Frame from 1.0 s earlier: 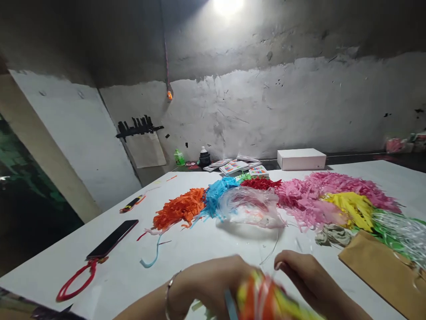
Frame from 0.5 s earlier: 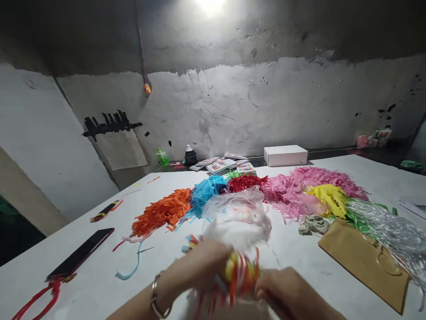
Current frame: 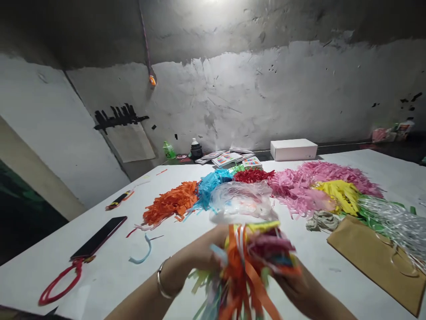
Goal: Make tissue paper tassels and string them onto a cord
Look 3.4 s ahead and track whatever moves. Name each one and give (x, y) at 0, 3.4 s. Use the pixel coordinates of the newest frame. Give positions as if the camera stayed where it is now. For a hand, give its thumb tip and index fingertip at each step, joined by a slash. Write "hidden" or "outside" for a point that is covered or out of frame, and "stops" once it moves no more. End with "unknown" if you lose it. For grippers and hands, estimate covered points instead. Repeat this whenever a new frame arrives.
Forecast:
bunch of multicolored paper tassels: (248, 262) (270, 286)
left hand: (243, 289)/(251, 271) (278, 278)/(281, 266)

